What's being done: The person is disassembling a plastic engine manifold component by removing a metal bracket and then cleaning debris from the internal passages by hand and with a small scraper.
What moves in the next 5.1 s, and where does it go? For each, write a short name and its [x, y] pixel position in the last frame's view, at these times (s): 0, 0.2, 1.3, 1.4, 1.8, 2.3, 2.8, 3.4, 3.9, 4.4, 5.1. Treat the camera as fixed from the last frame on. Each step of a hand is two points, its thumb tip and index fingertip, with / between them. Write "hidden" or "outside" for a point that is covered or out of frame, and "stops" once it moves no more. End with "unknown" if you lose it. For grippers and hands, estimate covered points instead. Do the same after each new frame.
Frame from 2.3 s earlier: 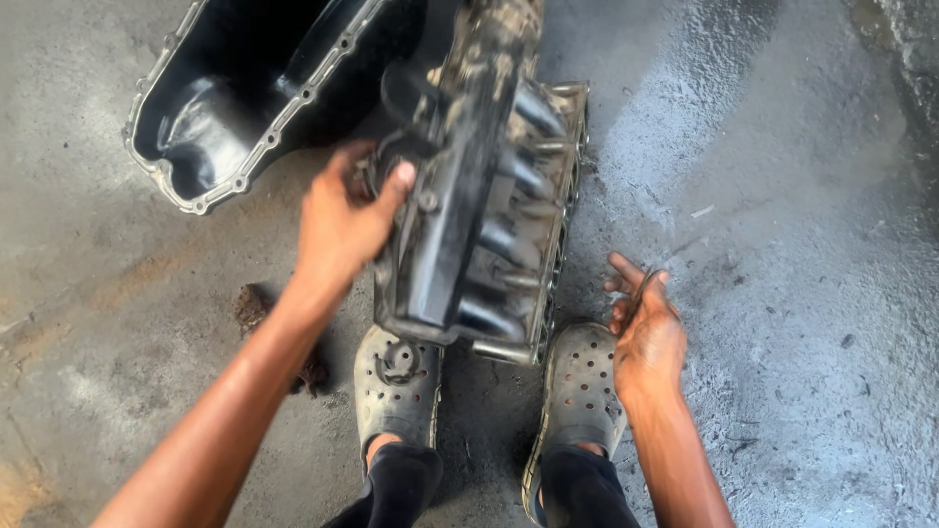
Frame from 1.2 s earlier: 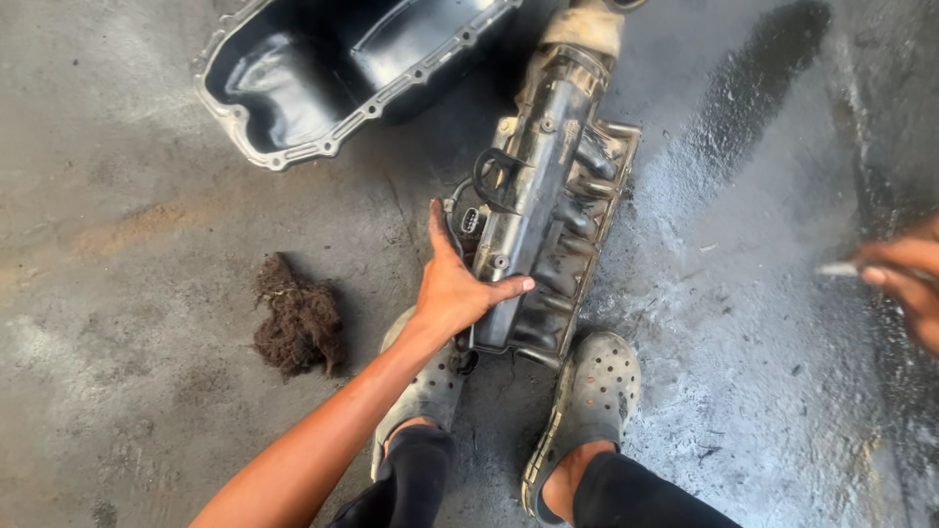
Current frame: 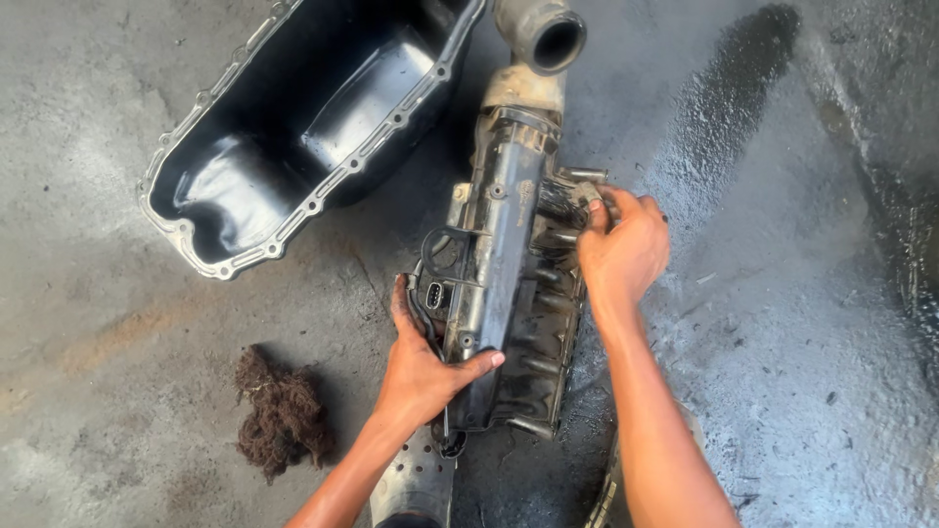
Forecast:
small metal scraper blade: [590, 197] [593, 204] [574, 213] [578, 216] [574, 219] [577, 215] [568, 212] [575, 214] [573, 208] [583, 206] [560, 212]
right hand: [598, 207]/[602, 191] [592, 213]/[595, 203] [576, 231]/[578, 221] [576, 230]/[580, 222] [574, 223]/[576, 217] [573, 217]/[574, 214] [572, 220]/[573, 213] [574, 223]/[575, 216] [576, 222]/[574, 212] [578, 218]/[579, 212] [566, 224]/[565, 218]

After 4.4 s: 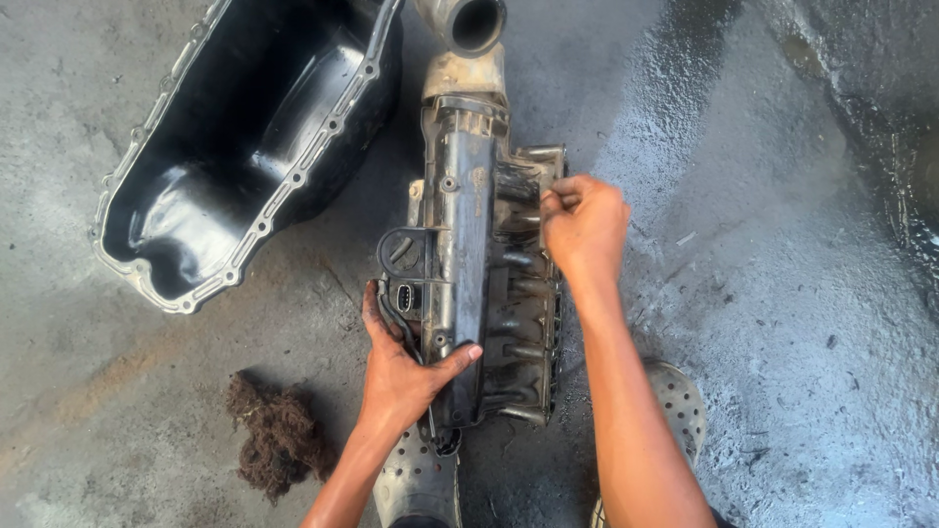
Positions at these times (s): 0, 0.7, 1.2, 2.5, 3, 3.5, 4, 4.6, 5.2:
small metal scraper blade: [547, 188] [526, 197] [522, 182] [522, 166] [510, 172] [501, 184] hidden hidden hidden
right hand: [544, 200]/[545, 194] [533, 208]/[532, 202] [531, 189]/[535, 185] [523, 177]/[522, 164] [510, 190]/[515, 181] [511, 196]/[515, 188] [544, 151]/[517, 133] stops

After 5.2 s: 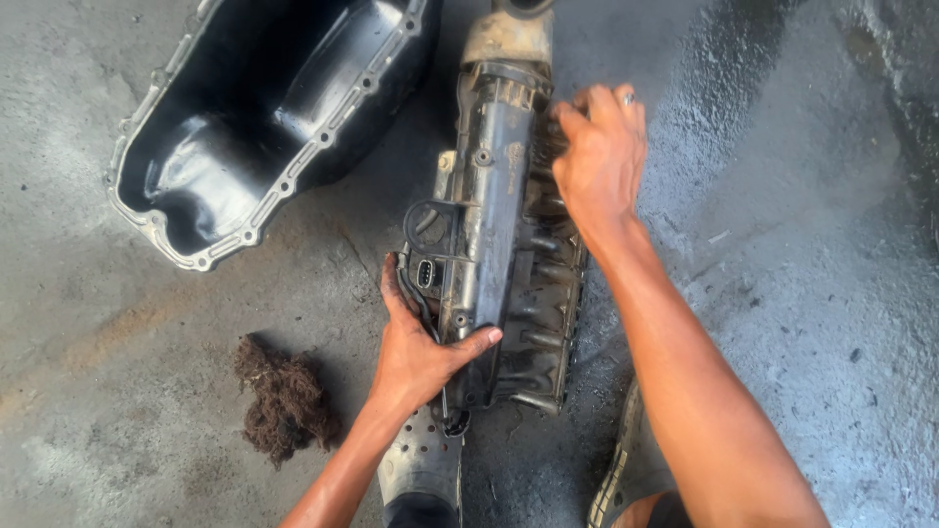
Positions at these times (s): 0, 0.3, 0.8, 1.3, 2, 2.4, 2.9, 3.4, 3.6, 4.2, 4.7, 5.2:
right hand: [586, 134]/[564, 104] [591, 134]/[569, 104] [590, 135]/[568, 105] [597, 137]/[568, 108] [588, 140]/[563, 108] [585, 139]/[561, 110] [578, 141]/[556, 108] [568, 119]/[552, 104] [570, 104]/[563, 91] [577, 111]/[562, 92] [618, 139]/[587, 110] [663, 107]/[634, 73]

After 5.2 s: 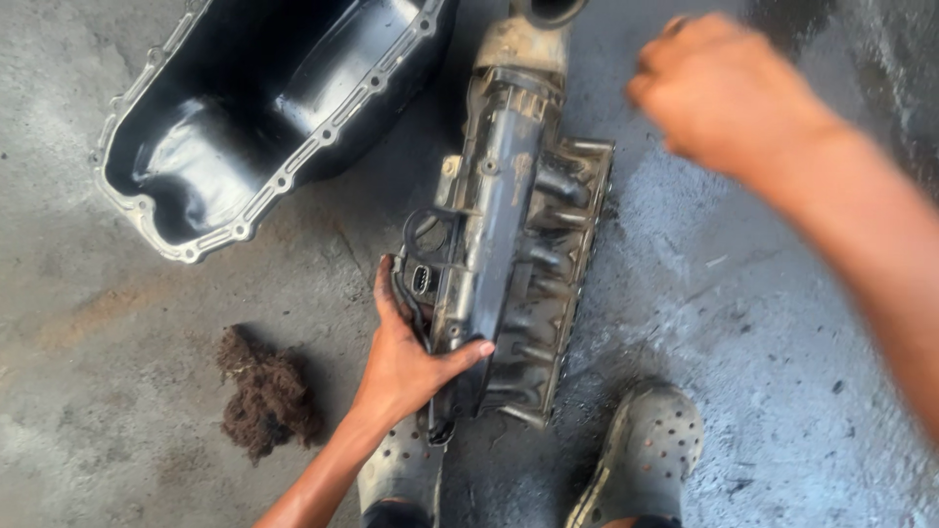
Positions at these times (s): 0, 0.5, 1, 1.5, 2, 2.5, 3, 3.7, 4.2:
dark engine intake manifold with elbow pipe: [502, 220] [476, 239] [498, 142] [546, 164] [530, 201] [525, 207] [520, 199] [547, 200] [562, 196]
small metal scraper blade: hidden [774, 233] [720, 207] [613, 200] [591, 218] [576, 216] [576, 207] [564, 216] [551, 211]
left hand: [486, 347]/[377, 259] [394, 301]/[372, 240] [467, 241]/[424, 233] [496, 218]/[466, 166] [488, 210]/[478, 130] [496, 209]/[481, 131] [486, 197]/[474, 113] [512, 208]/[500, 131] [506, 219]/[514, 139]
right hand: [680, 128]/[653, 92] [814, 230]/[764, 216] [734, 226]/[738, 207] [618, 214]/[629, 205] [601, 244]/[601, 237] [594, 239]/[588, 232] [580, 226]/[582, 212] [565, 218]/[572, 204] [552, 217]/[558, 198]

